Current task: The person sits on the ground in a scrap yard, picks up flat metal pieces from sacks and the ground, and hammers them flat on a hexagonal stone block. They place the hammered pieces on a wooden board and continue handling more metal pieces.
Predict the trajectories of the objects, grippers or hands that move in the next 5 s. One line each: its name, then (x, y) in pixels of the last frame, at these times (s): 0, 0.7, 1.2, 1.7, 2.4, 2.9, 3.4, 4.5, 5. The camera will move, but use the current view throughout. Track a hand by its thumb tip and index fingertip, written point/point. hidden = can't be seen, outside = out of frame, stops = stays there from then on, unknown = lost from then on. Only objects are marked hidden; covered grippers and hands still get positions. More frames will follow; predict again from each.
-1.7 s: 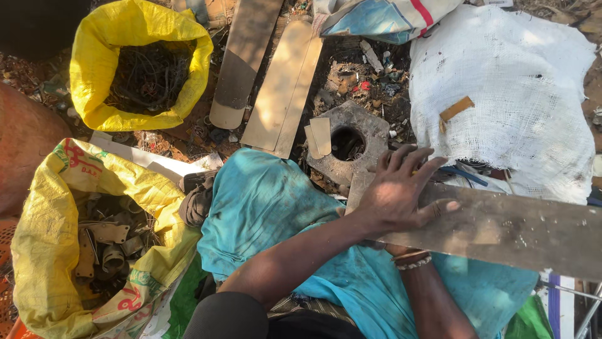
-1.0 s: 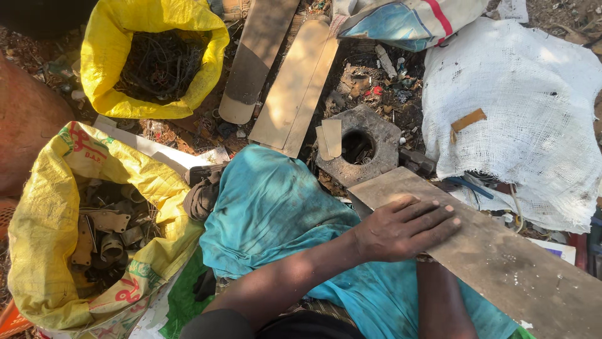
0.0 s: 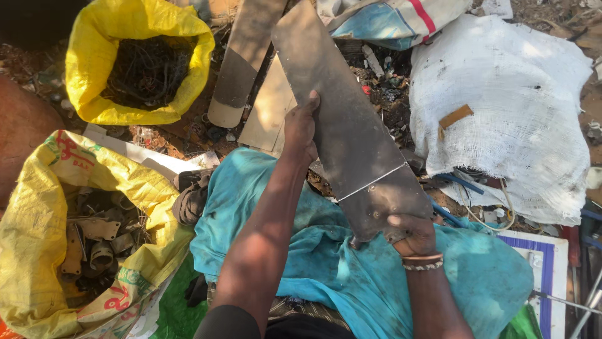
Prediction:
dusty fan blade: (339, 113) (259, 73) (291, 63) (287, 82) stops
blade stub with bracket: hidden (394, 202) (388, 199) (377, 173) (365, 212) (394, 191) (408, 180) (394, 182) (368, 177)
left hand: (317, 89)/(330, 96) (236, 37)/(235, 50) (310, 74)/(292, 82) (362, 172)/(358, 156) (351, 168)/(378, 186) (391, 147)/(390, 179) (399, 186)/(396, 162) (317, 123)/(312, 133) (369, 162)/(371, 163)
right hand: (396, 220)/(394, 181) (402, 205)/(404, 202) (406, 195)/(398, 187) (389, 187)/(398, 171) (364, 218)/(363, 184) (375, 198)/(390, 183) (384, 197)/(398, 179) (393, 196)/(394, 185) (367, 205)/(379, 175)

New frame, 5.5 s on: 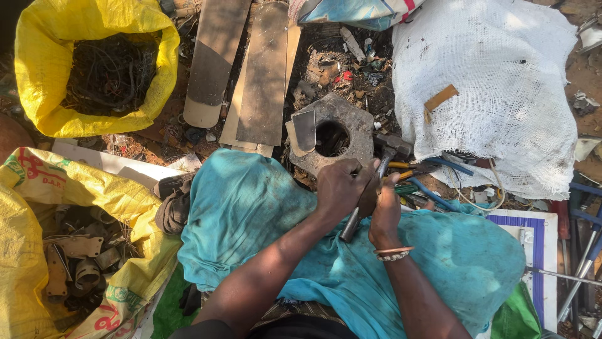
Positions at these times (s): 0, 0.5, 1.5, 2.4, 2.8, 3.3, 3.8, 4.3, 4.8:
blade stub with bracket: (370, 188) (379, 208) (353, 193) (362, 166) (388, 161) (379, 178) (354, 192) (367, 177) (368, 177)
left hand: (376, 163)/(356, 181) (405, 173)/(391, 182) (373, 151)/(370, 168) (373, 171)/(353, 159) (379, 158)/(372, 150) (381, 169)/(376, 166) (356, 173)/(355, 178) (353, 170)/(346, 171) (312, 126)/(303, 126)
right hand: (393, 177)/(368, 183) (394, 187)/(375, 180) (351, 216)/(343, 195) (359, 185)/(370, 180) (380, 172)/(384, 171) (359, 193)/(374, 170) (349, 228)/(342, 199) (358, 188)/(370, 180) (364, 181)/(366, 169)

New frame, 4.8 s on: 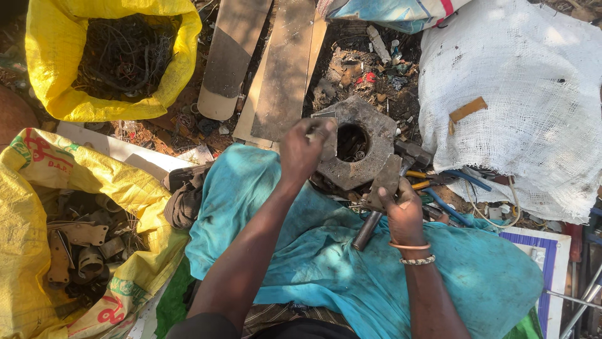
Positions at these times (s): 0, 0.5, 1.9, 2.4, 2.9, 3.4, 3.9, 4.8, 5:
dusty fan blade with rounded tip: (232, 51) (232, 51) (210, 1) (301, 172) (241, 87) (287, 81) (506, 238) (512, 247) (516, 220)
blade stub with bracket: (384, 184) (220, 151) hidden hidden hidden hidden hidden hidden hidden
left hand: (332, 128)/(322, 126) (222, 165)/(219, 155) (187, 57)/(188, 51) (187, 150)/(196, 144) (322, 108)/(348, 98) (354, 119)/(366, 136) (449, 180)/(414, 192) (461, 202)/(454, 153) (470, 284)/(485, 219)
right hand: (380, 188)/(382, 175) (381, 186)/(383, 178) (389, 185)/(388, 181) (451, 180)/(439, 157) (383, 189)/(378, 179) (366, 198)/(359, 186) (380, 210)/(373, 200) (462, 212)/(447, 174) (470, 234)/(485, 198)

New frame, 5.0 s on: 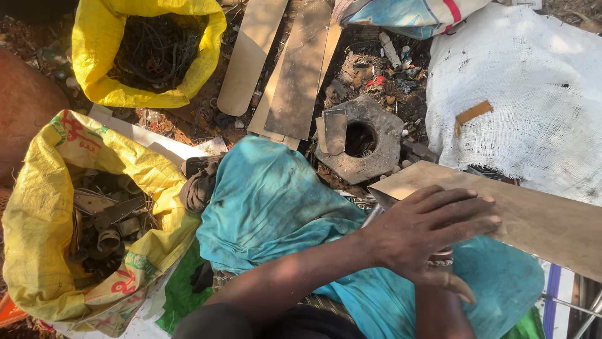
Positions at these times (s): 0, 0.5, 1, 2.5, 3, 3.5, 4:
dusty fan blade with rounded tip: (517, 217) (511, 237) (361, 99) (298, 62) stops
blade stub with bracket: hidden hidden hidden (411, 179) (455, 178) stops
stack of small beige metal pieces: (325, 134) (325, 134) hidden (353, 167) (364, 168) (353, 158) (349, 160)
small brownish metal piece: (336, 132) (336, 132) hidden (364, 166) (367, 166) (357, 159) (354, 163)
left hand: (467, 269)/(483, 206) (435, 210)/(459, 190) (352, 71)/(356, 80) (353, 151)/(340, 157) (365, 201)/(373, 147) (359, 190)/(360, 163) (354, 208)/(348, 205)
right hand: (473, 231)/(488, 195) (430, 197)/(432, 181) (409, 220)/(415, 185) (434, 182)/(442, 180) (468, 182)/(479, 175) stops

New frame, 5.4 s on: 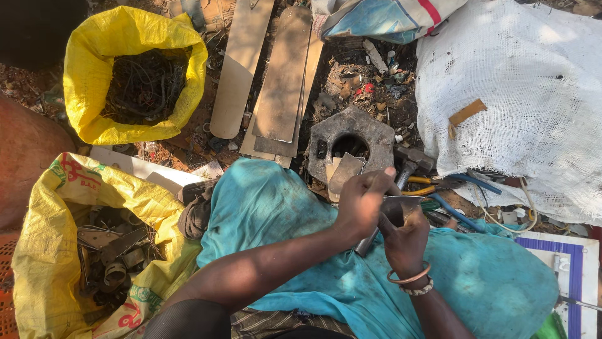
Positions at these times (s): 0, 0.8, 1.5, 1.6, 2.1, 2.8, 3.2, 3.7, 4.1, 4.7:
blade stub with bracket: (397, 207) (410, 190) (396, 199) (396, 200) (413, 207) (407, 194) (407, 218) (425, 222) (432, 228) (444, 212)
left hand: (388, 168)/(393, 196) (411, 192)/(400, 152) (380, 177)/(379, 185) (383, 183)/(376, 179) (358, 150)/(365, 165) (415, 166)/(387, 182) (433, 184)/(413, 200) (468, 197)/(485, 164) (459, 188)/(462, 144) (463, 196)/(459, 152)
right hand: (373, 212)/(387, 204) (380, 205)/(395, 177) (389, 224)/(387, 204) (382, 214)/(385, 199) (414, 232)/(400, 193) (412, 195)/(403, 195) (430, 200)/(410, 192) (439, 195)/(418, 179) (450, 201)/(427, 177) (457, 199)/(440, 179)

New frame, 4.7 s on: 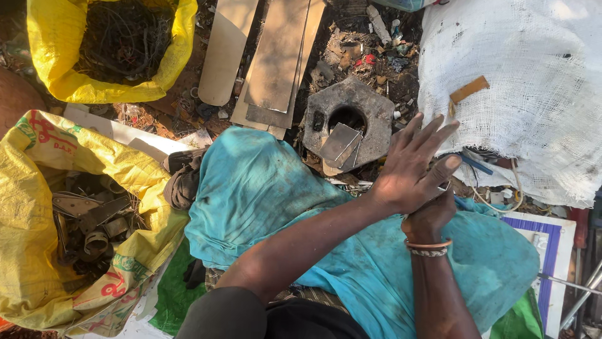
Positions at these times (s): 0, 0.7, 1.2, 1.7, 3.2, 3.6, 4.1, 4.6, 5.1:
beige fan blade: (228, 47) (228, 47) (228, 47) (228, 47) (228, 47) (232, 10) outside (327, 163) (249, 80)
blade stub with bracket: (437, 190) (419, 191) (437, 172) (397, 175) hidden hidden hidden hidden hidden
left hand: (462, 173)/(459, 129) (444, 149)/(442, 118) (462, 181)/(453, 146) (404, 149)/(393, 165) (216, 118)/(202, 103) (234, 96)/(222, 70) (99, 13)/(97, 3) (163, 180)/(174, 179) (201, 75)/(198, 40)
right hand: (449, 178)/(433, 158) (432, 168)/(417, 157) (445, 162)/(430, 155) (416, 162)/(401, 169) (406, 168)/(405, 161) (402, 171)/(401, 164) (408, 164)/(405, 158) (502, 167)/(437, 148) (388, 178)/(381, 155)

